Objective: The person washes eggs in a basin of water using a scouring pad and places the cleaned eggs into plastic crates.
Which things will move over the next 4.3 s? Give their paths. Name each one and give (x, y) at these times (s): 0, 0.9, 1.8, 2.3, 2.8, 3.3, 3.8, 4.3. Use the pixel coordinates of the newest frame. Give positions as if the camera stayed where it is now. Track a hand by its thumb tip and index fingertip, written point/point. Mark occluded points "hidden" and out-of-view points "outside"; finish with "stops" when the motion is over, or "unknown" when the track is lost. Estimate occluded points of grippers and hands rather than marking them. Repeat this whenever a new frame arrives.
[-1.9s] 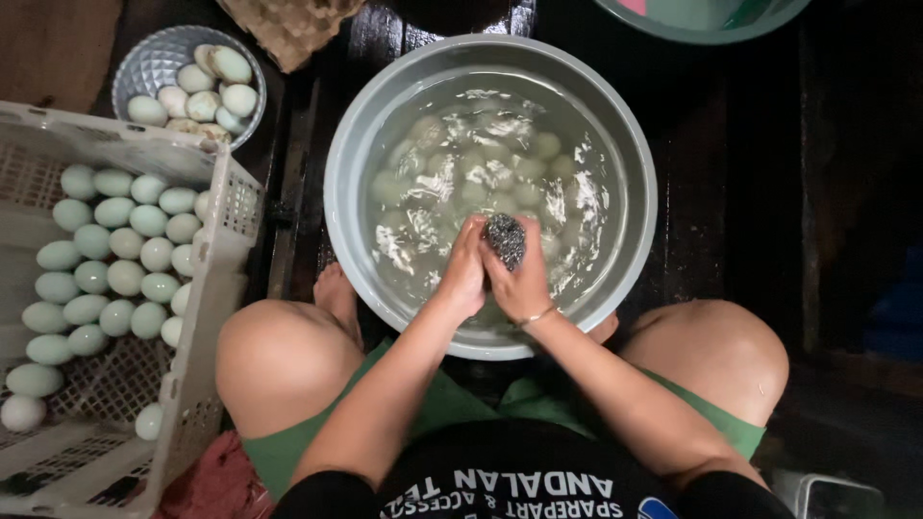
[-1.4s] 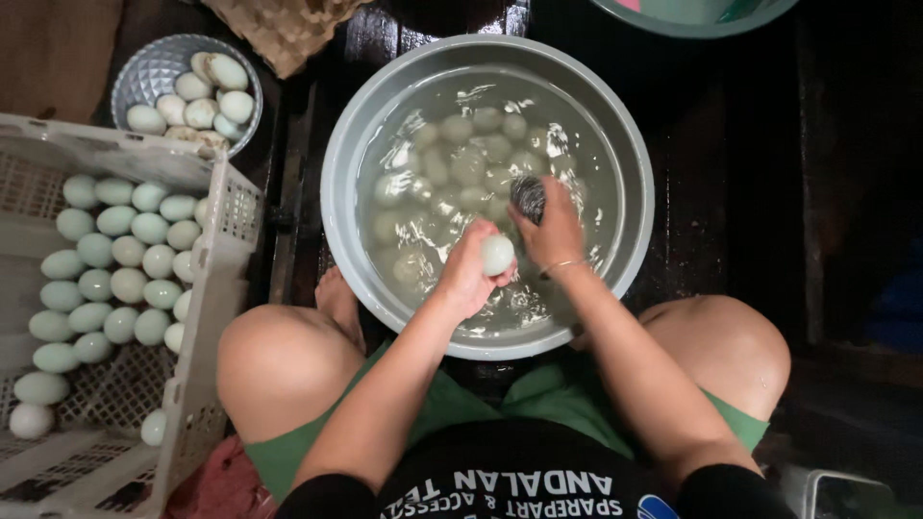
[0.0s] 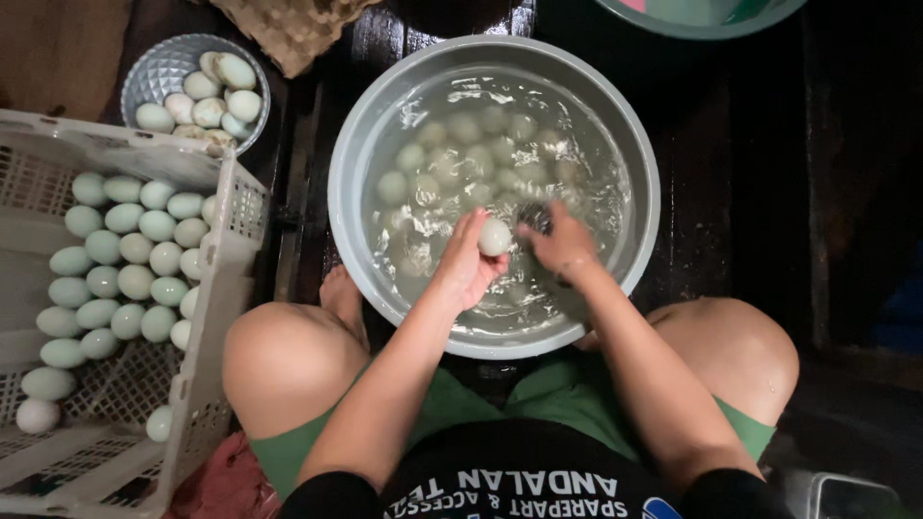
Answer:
steel wool scouring pad: (535, 219) (525, 212) (532, 209) (535, 227) (502, 241) (532, 202) (500, 247) (506, 247)
pale green egg: (493, 238) (500, 252) (503, 254) (491, 237) (498, 245) (504, 254) hidden hidden
left hand: (482, 208)/(488, 216) (495, 220)/(505, 235) (497, 225)/(508, 234) (488, 211)/(495, 226) (485, 219)/(505, 224) (503, 222)/(511, 236) (472, 218)/(491, 227) (487, 219)/(507, 226)
right hand: (507, 234)/(535, 216) (504, 217)/(523, 208) (506, 214)/(525, 206) (527, 249)/(537, 221) (478, 243)/(507, 210) (503, 206)/(528, 192) (474, 257)/(484, 216) (480, 251)/(495, 220)

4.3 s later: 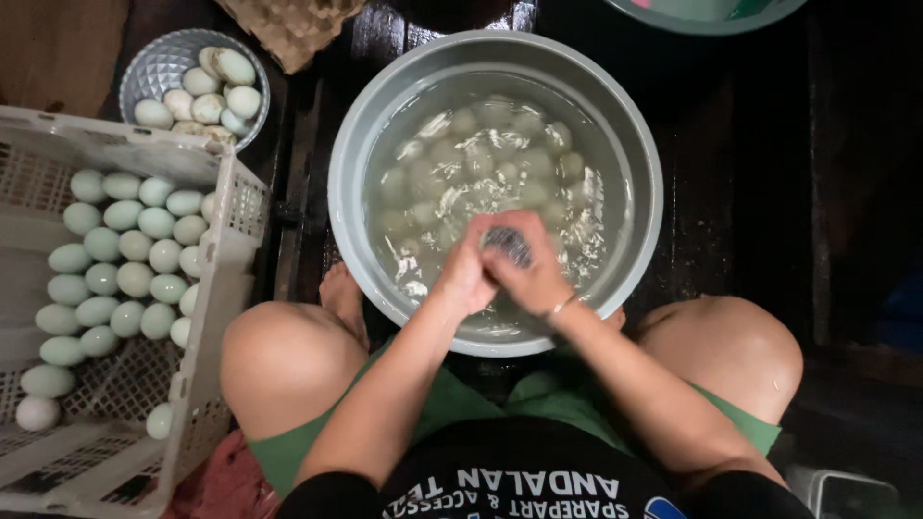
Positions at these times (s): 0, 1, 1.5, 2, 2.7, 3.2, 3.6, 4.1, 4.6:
steel wool scouring pad: (506, 247) (503, 237) (513, 236) (521, 213) (506, 233) (532, 243) (537, 254) (538, 254) (545, 253)
pale green egg: hidden hidden hidden (499, 249) (488, 256) (371, 217) (220, 166) hidden hidden
left hand: (488, 218)/(508, 225) (484, 206)/(493, 213) (483, 221)/(494, 226) (494, 217)/(498, 227) (483, 209)/(503, 222) (509, 269)/(500, 246) (260, 150)/(255, 152) (50, 389)/(11, 370) (58, 358)/(18, 384)
right hand: (481, 250)/(496, 219) (479, 244)/(497, 208) (489, 232)/(511, 205) (499, 216)/(519, 190) (487, 232)/(501, 207) (521, 258)/(527, 228) (527, 271)/(530, 241) (533, 273)/(535, 239) (537, 269)/(544, 244)

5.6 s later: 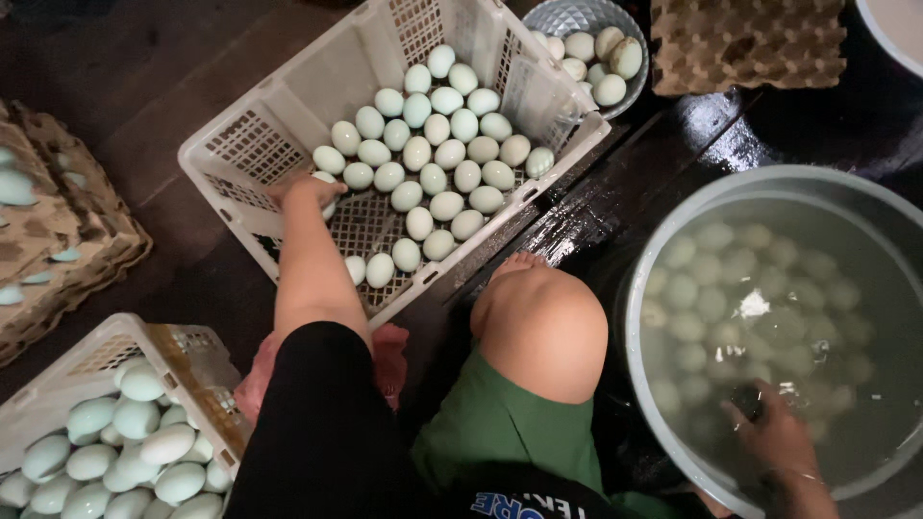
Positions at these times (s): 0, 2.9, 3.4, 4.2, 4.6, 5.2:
steel wool scouring pad: (746, 401) (776, 409) (729, 404) (748, 381) (830, 384) (794, 387)
left hand: (351, 186)/(306, 180) outside (422, 274)/(415, 232) (664, 336)/(655, 306) (743, 346)/(707, 333) (791, 364)/(798, 381)
right hand: (726, 406)/(748, 386) (756, 417)/(771, 398) (719, 416)/(731, 401) (730, 396)/(750, 373) (807, 367)/(805, 368) (772, 368)/(810, 366)

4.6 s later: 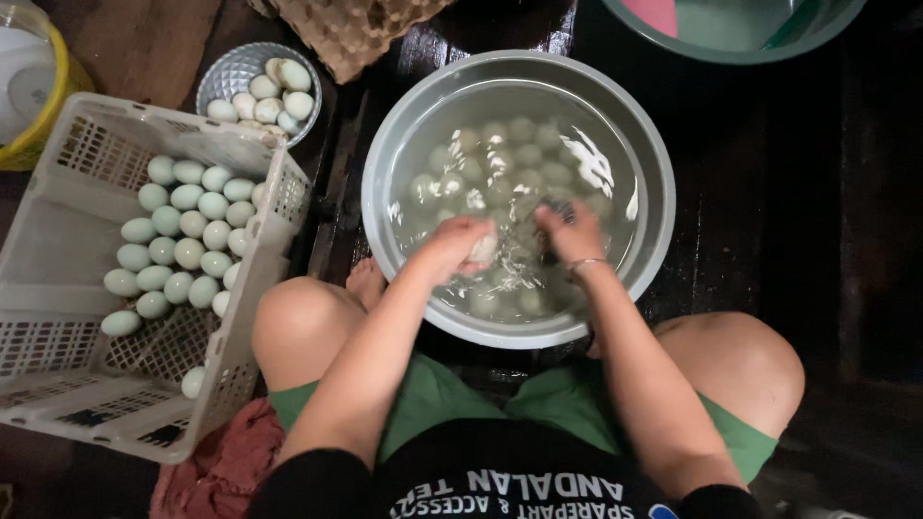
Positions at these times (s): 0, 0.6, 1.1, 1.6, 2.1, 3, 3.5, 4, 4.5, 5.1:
steel wool scouring pad: (555, 216) (522, 238) (526, 237) (545, 214) (512, 239) (523, 242) (545, 237) (527, 234) (552, 213) (544, 218)
whitish egg: (482, 245) hidden hidden (514, 262) (492, 232) (499, 238) (503, 241) (511, 249) stops
left hand: (499, 229)/(484, 236) (493, 226)/(507, 234) (503, 224)/(512, 234) (513, 228)/(518, 239) (483, 212)/(495, 216) (511, 222)/(524, 234) (500, 215)/(503, 224) (507, 223)/(521, 229) (511, 229)/(522, 235) (510, 224)/(524, 235)
right hand: (527, 216)/(542, 216) (500, 235)/(523, 215) (510, 226)/(541, 209) (520, 213)/(545, 200) (501, 235)/(525, 209) (519, 223)/(546, 204) (524, 248)/(547, 225) (511, 224)/(535, 211) (528, 213)/(553, 197) (518, 219)/(542, 198)

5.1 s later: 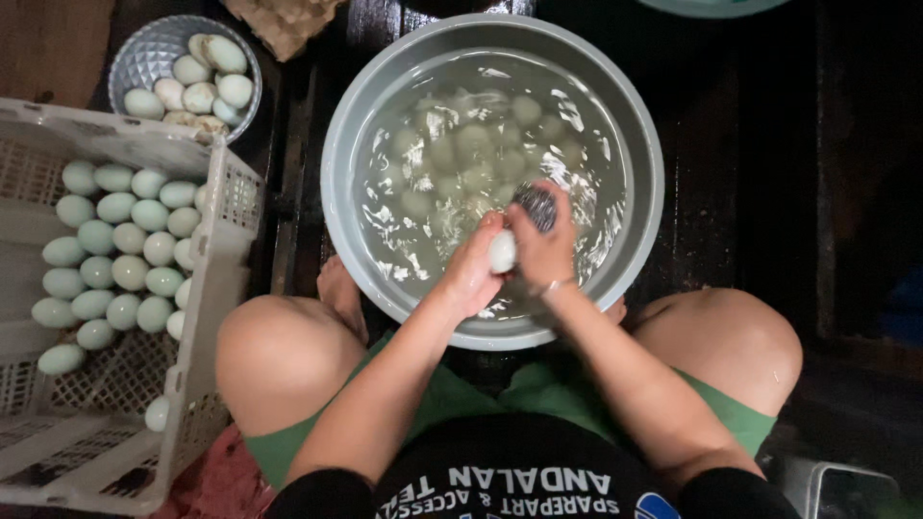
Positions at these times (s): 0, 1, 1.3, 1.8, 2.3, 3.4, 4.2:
steel wool scouring pad: (534, 208) (524, 229) (509, 244) (531, 215) (534, 200) (529, 215) (526, 226)
whitish egg: (500, 251) (493, 239) (489, 231) (498, 243) (493, 238) (499, 246) (489, 241)
right hand: (505, 211)/(529, 186) (498, 236)/(519, 201) (495, 243)/(515, 208) (505, 223)/(528, 193) (516, 219)/(532, 186) (504, 222)/(525, 191) (495, 233)/(517, 202)

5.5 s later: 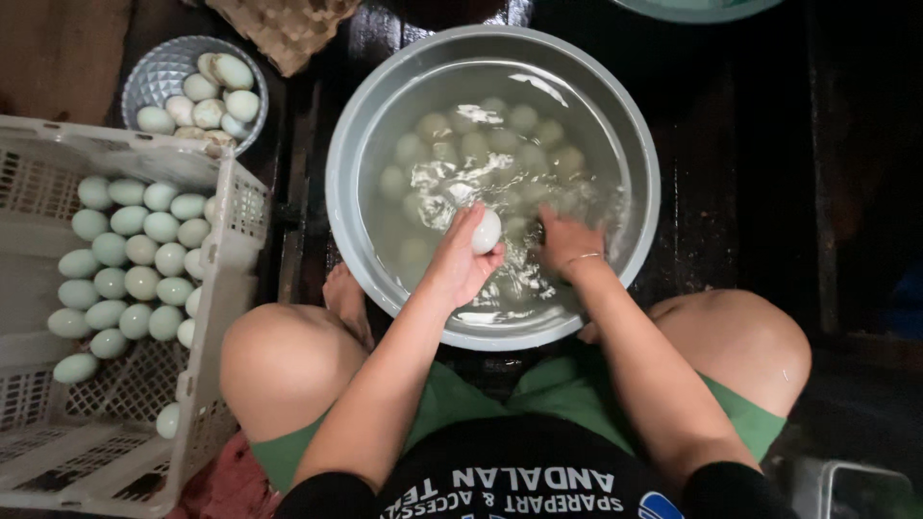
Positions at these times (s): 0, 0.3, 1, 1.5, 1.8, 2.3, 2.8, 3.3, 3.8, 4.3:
steel wool scouring pad: (539, 234) (495, 243) (506, 241) (529, 216) (519, 216) (514, 228) (528, 203) (522, 205) (520, 220) (507, 231)
whitish egg: (485, 231) (485, 232) (487, 234) (491, 237) (493, 243) (497, 240) (501, 237) (493, 240) (490, 249) (479, 249)
left hand: (478, 203)/(486, 209) (487, 204)/(494, 207) (480, 213)/(498, 214) (481, 207)/(487, 216) (487, 213)/(493, 228) (486, 218)/(489, 228) (493, 212)/(492, 215) (485, 208)/(497, 213) (485, 217)/(492, 218) (482, 208)/(489, 213)
right hand: (523, 244)/(535, 215) (472, 255)/(488, 215) (493, 236)/(516, 201) (506, 232)/(520, 204) (499, 217)/(517, 195) (494, 227)/(519, 198) (509, 223)/(532, 187) (491, 216)/(511, 190) (492, 231)/(511, 206) (488, 239)/(511, 202)

